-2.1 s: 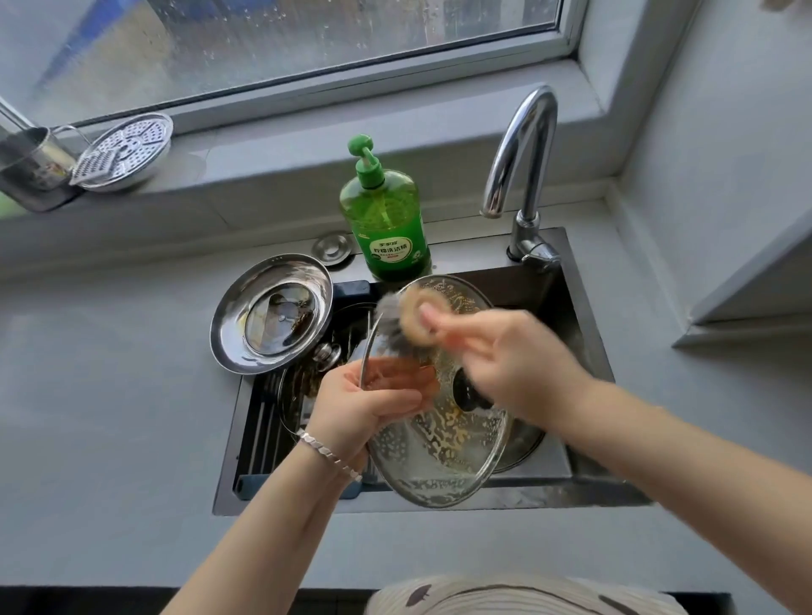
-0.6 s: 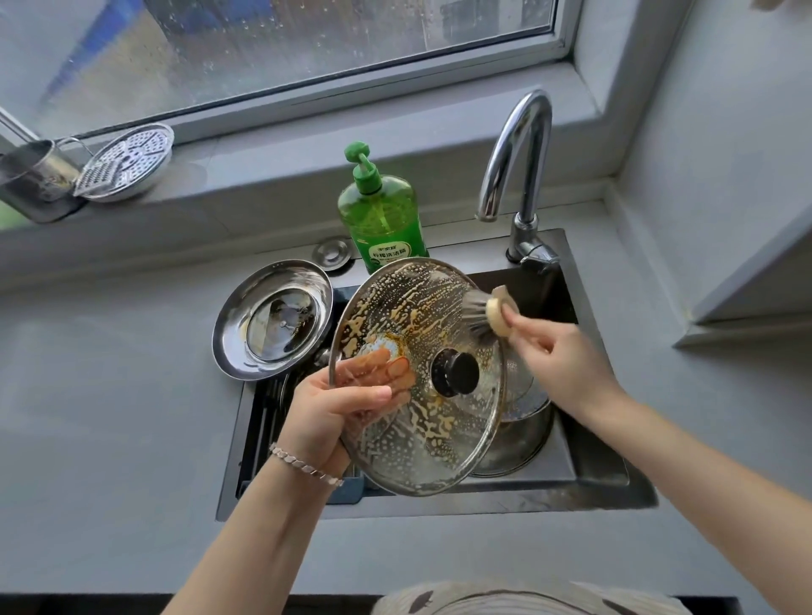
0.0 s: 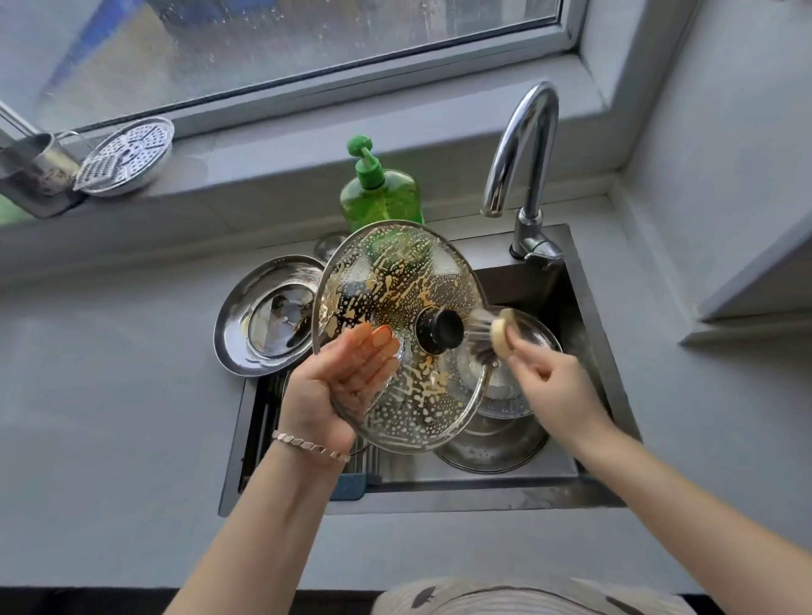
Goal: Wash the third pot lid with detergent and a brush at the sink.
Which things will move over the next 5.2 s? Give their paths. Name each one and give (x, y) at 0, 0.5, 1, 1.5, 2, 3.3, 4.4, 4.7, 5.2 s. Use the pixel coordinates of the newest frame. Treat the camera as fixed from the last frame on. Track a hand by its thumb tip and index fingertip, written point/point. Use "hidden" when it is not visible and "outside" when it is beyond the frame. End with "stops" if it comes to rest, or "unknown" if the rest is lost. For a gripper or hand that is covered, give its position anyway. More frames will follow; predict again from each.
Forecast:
glass pot lid with black knob: (401, 336) (384, 338) (389, 366) (398, 372) (410, 367) (497, 361) (454, 385) (452, 384) (483, 409)
long-handled dish brush: (505, 337) (506, 339) (466, 370) (448, 352) (475, 344) (607, 339) (511, 343) (504, 348) (440, 349)
left hand: (357, 333)/(375, 328) (309, 329)/(347, 325) (324, 339)/(354, 345) (355, 341)/(381, 351) (374, 339)/(395, 351) (521, 418)/(502, 379) (415, 429)/(403, 335) (414, 429)/(412, 342) (437, 445)/(449, 372)
right hand: (506, 357)/(497, 326) (505, 360)/(494, 325) (474, 390)/(454, 364) (460, 365)/(434, 336) (481, 360)/(461, 329) (562, 361)/(566, 354) (530, 366)/(500, 349) (519, 369)/(491, 352) (458, 373)/(432, 352)

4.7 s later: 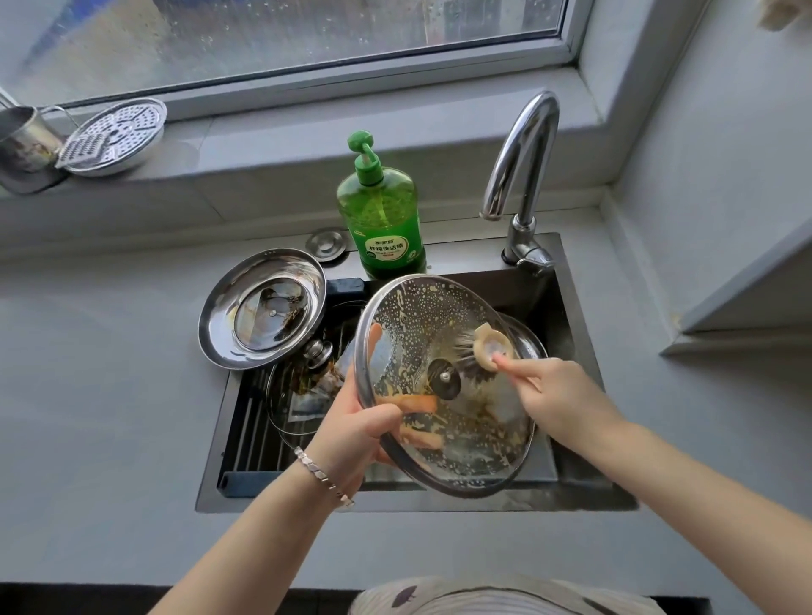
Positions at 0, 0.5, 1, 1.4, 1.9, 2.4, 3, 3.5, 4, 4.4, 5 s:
glass pot lid with black knob: (445, 384) (474, 410) (473, 412) (455, 387) (447, 388) (432, 371) (418, 365) (426, 343) (453, 452) (446, 420) (470, 428)
long-handled dish brush: (495, 351) (433, 349) (438, 339) (460, 360) (503, 358) (511, 365) (527, 357) (512, 350) (475, 365) (515, 299) (441, 347)
left hand: (406, 428)/(407, 341) (427, 445)/(441, 373) (428, 446)/(445, 376) (414, 433)/(420, 324) (406, 435)/(407, 327) (395, 423)/(382, 317) (386, 415)/(362, 324) (410, 395)/(378, 348) (394, 383)/(417, 371) (381, 432)/(409, 350) (403, 449)/(428, 360)
right hand: (509, 373)/(482, 354) (450, 374)/(425, 352) (454, 368)/(433, 339) (476, 402)/(455, 362) (517, 387)/(496, 355) (525, 391)/(503, 365) (534, 381)/(523, 354) (493, 369)/(488, 354) (528, 402)/(475, 372) (523, 329)/(510, 294) (463, 375)/(434, 339)

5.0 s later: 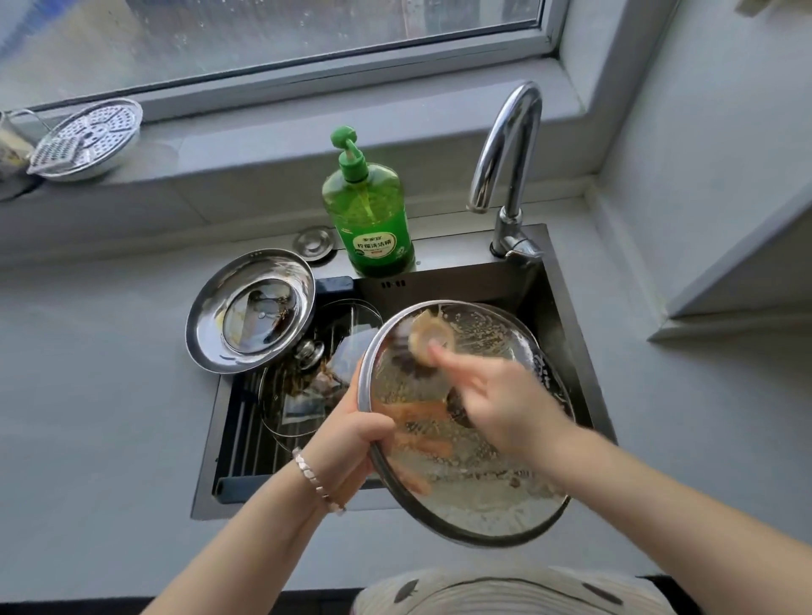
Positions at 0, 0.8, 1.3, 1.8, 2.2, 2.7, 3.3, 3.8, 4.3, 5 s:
glass pot lid with black knob: (464, 421) (435, 395) (406, 388) (452, 410) (469, 434) (446, 407) (461, 424) (433, 422) (422, 381) (445, 346)
long-handled dish brush: (433, 341) (470, 371) (475, 418) (427, 317) (475, 301) (573, 369) (474, 326) (473, 304) (510, 306) (556, 313)
left hand: (399, 446)/(421, 355) (388, 431)/(387, 329) (371, 425)/(352, 332) (414, 422)/(413, 342) (419, 442)/(434, 342) (397, 429)/(384, 339) (388, 409)/(428, 378) (381, 377)/(416, 351) (359, 357)/(386, 329) (397, 342)/(401, 323)
right hand: (455, 368)/(425, 334) (494, 402)/(456, 369) (493, 436)/(460, 422) (449, 348)/(419, 314) (487, 322)/(466, 299) (535, 384)/(552, 357) (501, 369)/(483, 346) (480, 320)/(462, 300) (518, 321)/(507, 306) (560, 329)/(554, 308)

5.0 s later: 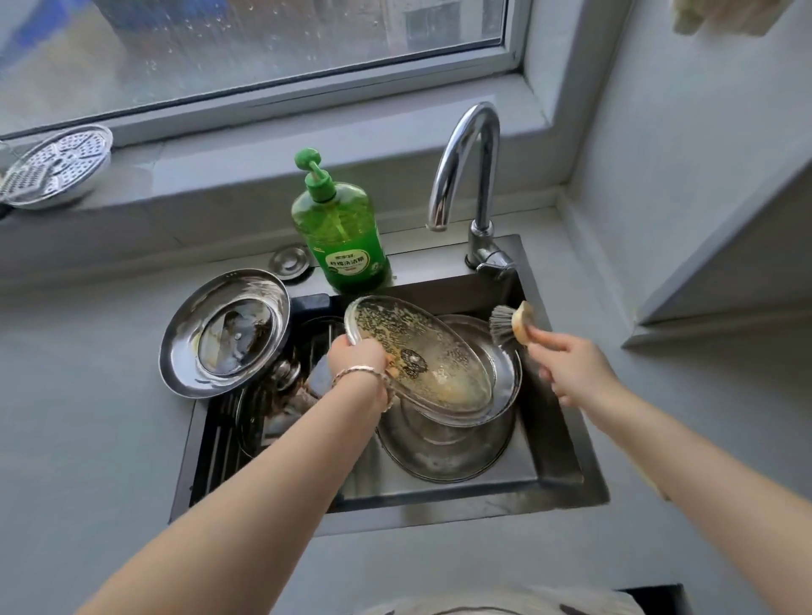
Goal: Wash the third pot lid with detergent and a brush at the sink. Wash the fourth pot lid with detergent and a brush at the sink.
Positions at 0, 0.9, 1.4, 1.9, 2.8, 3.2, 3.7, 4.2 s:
glass pot lid with black knob: (419, 361) (456, 364) (454, 377) stops
long-handled dish brush: (524, 326) (494, 318) (385, 256) (345, 226) (352, 261) (370, 315) (400, 324) (411, 345)
steel pot lid with glass center: (226, 334) (226, 334) (226, 334) (226, 334) (226, 334) (228, 334) (257, 330) (401, 377)
left hand: (369, 360)/(372, 341) (435, 354)/(417, 360) (276, 151)/(286, 134) (326, 161)/(338, 160) (235, 237)/(218, 230) (234, 377)/(247, 377) (233, 395)/(235, 366) (351, 445)/(344, 367)
right hand: (527, 342)/(522, 321) (500, 327)/(492, 313) (383, 262)/(370, 259) (347, 230)/(335, 230) (355, 265)/(343, 266) (372, 317)/(360, 320) (411, 334)/(401, 317) (424, 356)/(404, 341)

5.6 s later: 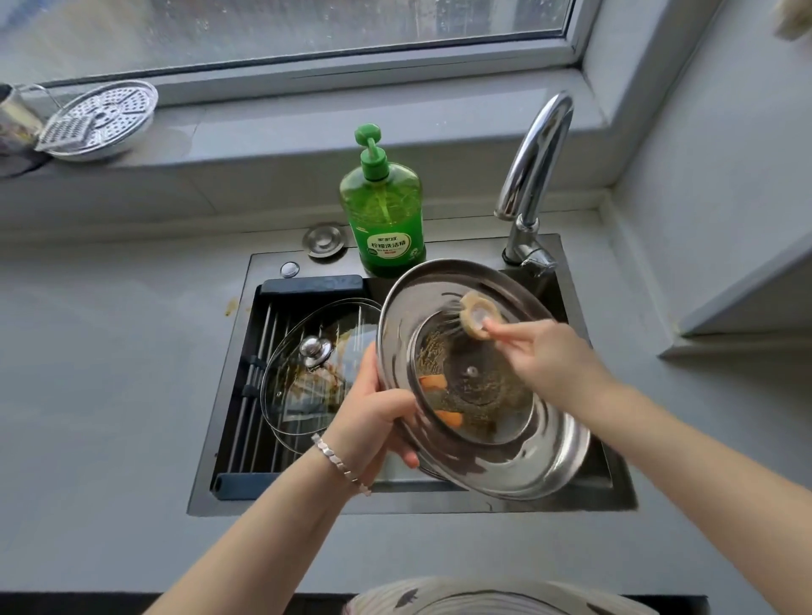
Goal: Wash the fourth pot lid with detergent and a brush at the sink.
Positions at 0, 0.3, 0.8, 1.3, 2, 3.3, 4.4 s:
long-handled dish brush: (481, 318) (472, 320) (515, 338) (465, 402) (424, 335) (559, 327) (540, 288)
steel pot lid with glass center: (480, 378) (479, 373) (464, 368) (455, 367) (504, 395) (435, 358) (501, 414)
left hand: (427, 414)/(427, 346) (424, 408)/(427, 341) (412, 403)/(412, 338) (406, 400)/(401, 321) (432, 420)/(436, 342) (386, 393)/(366, 321) (402, 415)/(429, 354)
right hand: (496, 339)/(476, 321) (487, 341)/(468, 319) (525, 355)/(509, 345) (487, 420)/(458, 402) (446, 355)/(418, 328) (546, 356)/(561, 319) (551, 307)/(553, 268)

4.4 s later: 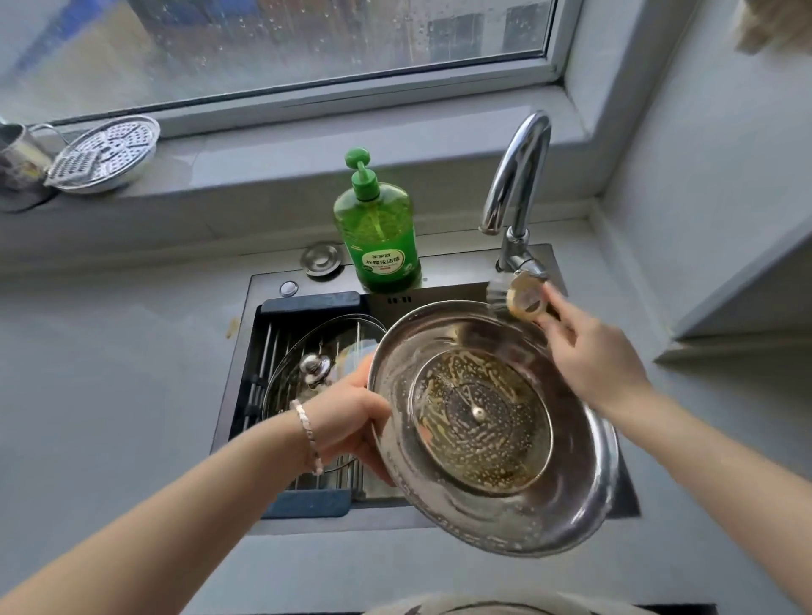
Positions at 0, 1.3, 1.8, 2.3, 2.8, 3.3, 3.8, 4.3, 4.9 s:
long-handled dish brush: (528, 298) (480, 333) (491, 360) (490, 421) (489, 386) (407, 426) (442, 442) (521, 393) (518, 389)
steel pot lid with glass center: (488, 424) (467, 408) (430, 405) (413, 392) (420, 349) (435, 338) (427, 344) (424, 358) (462, 392)
left hand: (396, 428)/(420, 367) (378, 426)/(393, 358) (364, 408)/(366, 311) (345, 357)/(350, 309) (344, 297)/(355, 293) (343, 313)/(353, 317) (332, 318)/(338, 323) (333, 340)/(341, 335) (383, 383)/(385, 379)
right hand: (538, 317)/(539, 278) (495, 330)/(477, 296) (509, 351)/(488, 331) (505, 412)/(482, 391) (506, 386)/(485, 360) (408, 437)/(400, 402) (447, 447)/(431, 420) (527, 400)/(512, 370) (528, 440)/(525, 419)

